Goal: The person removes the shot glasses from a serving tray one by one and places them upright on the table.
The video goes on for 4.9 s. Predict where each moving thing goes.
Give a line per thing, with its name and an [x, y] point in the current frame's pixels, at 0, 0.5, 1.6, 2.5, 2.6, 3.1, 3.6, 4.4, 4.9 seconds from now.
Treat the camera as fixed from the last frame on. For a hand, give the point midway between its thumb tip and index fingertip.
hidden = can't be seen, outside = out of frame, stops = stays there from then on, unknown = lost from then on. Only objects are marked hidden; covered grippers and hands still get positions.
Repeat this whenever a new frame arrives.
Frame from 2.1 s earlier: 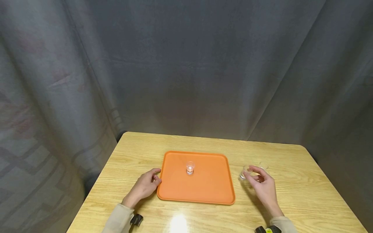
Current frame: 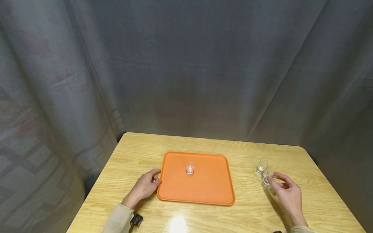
right hand: [274, 177] [274, 177] [273, 177] [275, 176] [275, 176] [268, 174] [259, 173] [238, 169] [228, 168]

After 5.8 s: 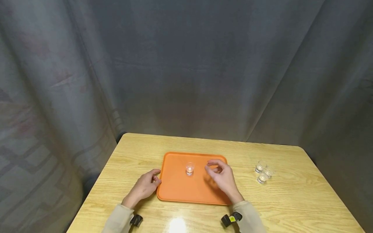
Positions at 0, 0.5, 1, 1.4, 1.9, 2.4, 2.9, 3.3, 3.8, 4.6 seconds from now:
clear shot glass: [189, 169] [189, 169] [189, 169] [190, 169] [190, 170] [190, 169] [191, 170] [192, 169] [198, 170] [203, 170]
right hand: [209, 167] [199, 168] [194, 169] [192, 169] [190, 169] [190, 169] [191, 169] [193, 168] [198, 169] [204, 169]

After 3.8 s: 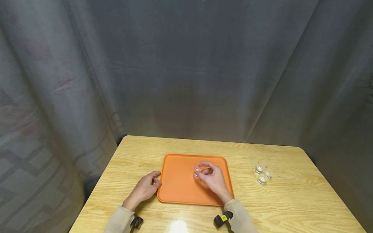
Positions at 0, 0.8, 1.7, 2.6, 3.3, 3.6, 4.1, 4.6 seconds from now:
clear shot glass: [198, 172] [202, 172] [211, 172] [221, 172] [228, 173] [232, 173] [241, 175] [245, 176]
right hand: [198, 170] [204, 171] [214, 170] [224, 170] [232, 171] [237, 171] [246, 172] [250, 173]

